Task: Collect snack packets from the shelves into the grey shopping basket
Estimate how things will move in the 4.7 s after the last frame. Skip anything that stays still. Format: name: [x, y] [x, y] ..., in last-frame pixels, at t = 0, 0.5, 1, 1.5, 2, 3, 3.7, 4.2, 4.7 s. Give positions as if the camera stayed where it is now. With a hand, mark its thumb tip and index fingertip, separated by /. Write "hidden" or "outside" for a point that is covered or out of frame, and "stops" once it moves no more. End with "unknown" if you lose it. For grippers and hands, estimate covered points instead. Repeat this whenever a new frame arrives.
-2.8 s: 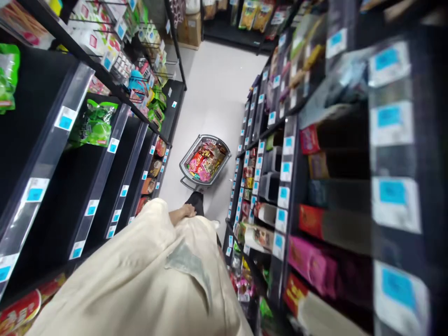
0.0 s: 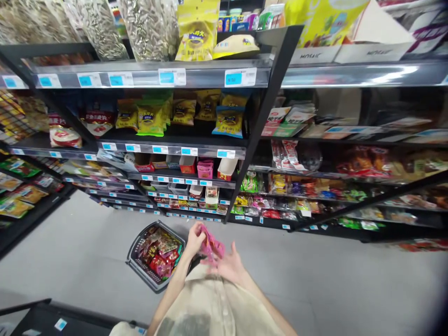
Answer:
bunch of pink snack packets: [211, 245] [202, 227] [184, 228] [194, 225] [195, 226] [210, 224] [212, 205] [208, 236] [221, 188]
left hand: [203, 234]/[203, 230] [191, 220]/[199, 218] [183, 224]/[180, 218] [190, 223]/[191, 220] [195, 223]/[199, 224] [209, 225]/[219, 213] [210, 200]/[212, 191] [205, 232]/[208, 228] [206, 179]/[208, 172]
right hand: [229, 240]/[210, 247] [201, 232]/[206, 223] [208, 220]/[211, 219] [203, 221]/[199, 223] [204, 217]/[204, 218] [209, 226]/[209, 220] [211, 206]/[214, 201] [206, 239]/[207, 234] [217, 192]/[220, 185]

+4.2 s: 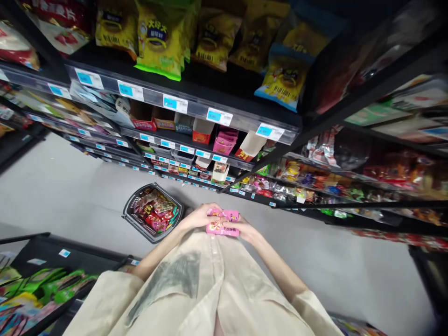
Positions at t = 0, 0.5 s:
bunch of pink snack packets: [223, 222] [249, 174]
left hand: [220, 218]/[222, 213] [225, 156]/[229, 147]
right hand: [222, 226]/[220, 218] [244, 178]/[247, 169]

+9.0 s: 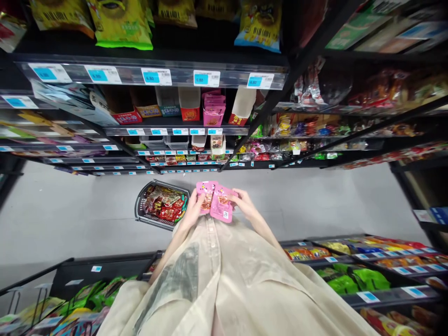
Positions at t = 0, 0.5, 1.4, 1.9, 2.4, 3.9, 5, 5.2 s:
bunch of pink snack packets: [214, 201] [212, 204] [217, 181] [225, 157] [236, 150] [218, 105] [215, 107] [215, 108]
left hand: [205, 193]/[206, 189] [216, 208]/[212, 192] [220, 187]/[214, 170] [222, 166]/[218, 156] [227, 161]/[231, 142] [221, 128]/[219, 115] [217, 120]/[215, 117] [216, 119]/[217, 119]
right hand: [225, 196]/[232, 200] [214, 190]/[220, 195] [215, 184]/[222, 175] [227, 160]/[226, 160] [234, 159]/[230, 157] [223, 107]/[223, 107] [215, 109]/[214, 111] [214, 110]/[214, 113]

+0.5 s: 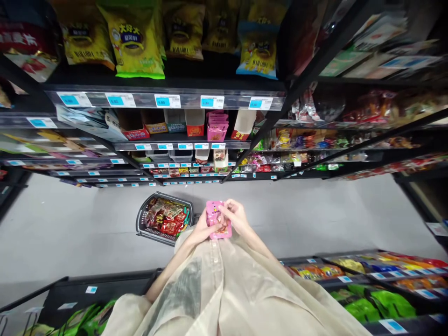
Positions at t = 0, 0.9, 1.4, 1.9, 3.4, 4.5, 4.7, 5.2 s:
bunch of pink snack packets: [218, 219] [222, 195] [230, 172] [241, 165] [222, 123] [219, 125] stops
left hand: [222, 223]/[217, 207] [225, 202]/[219, 184] [226, 180]/[222, 170] [232, 175]/[235, 157] [224, 143]/[222, 132] [220, 136]/[219, 133] stops
right hand: [220, 205]/[226, 210] [220, 199]/[227, 189] [231, 174]/[230, 174] [239, 174]/[235, 172] [227, 125]/[226, 124] [218, 126]/[218, 128] [218, 127]/[218, 130] [220, 128]/[215, 128]

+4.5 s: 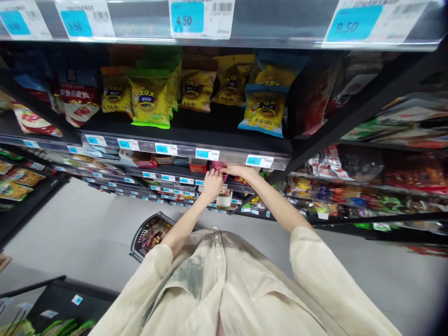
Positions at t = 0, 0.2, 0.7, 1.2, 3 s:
left hand: [220, 178]/[220, 174] [220, 177]/[221, 177] [218, 177]/[222, 175] [217, 180]/[221, 178] [197, 255]/[198, 254]

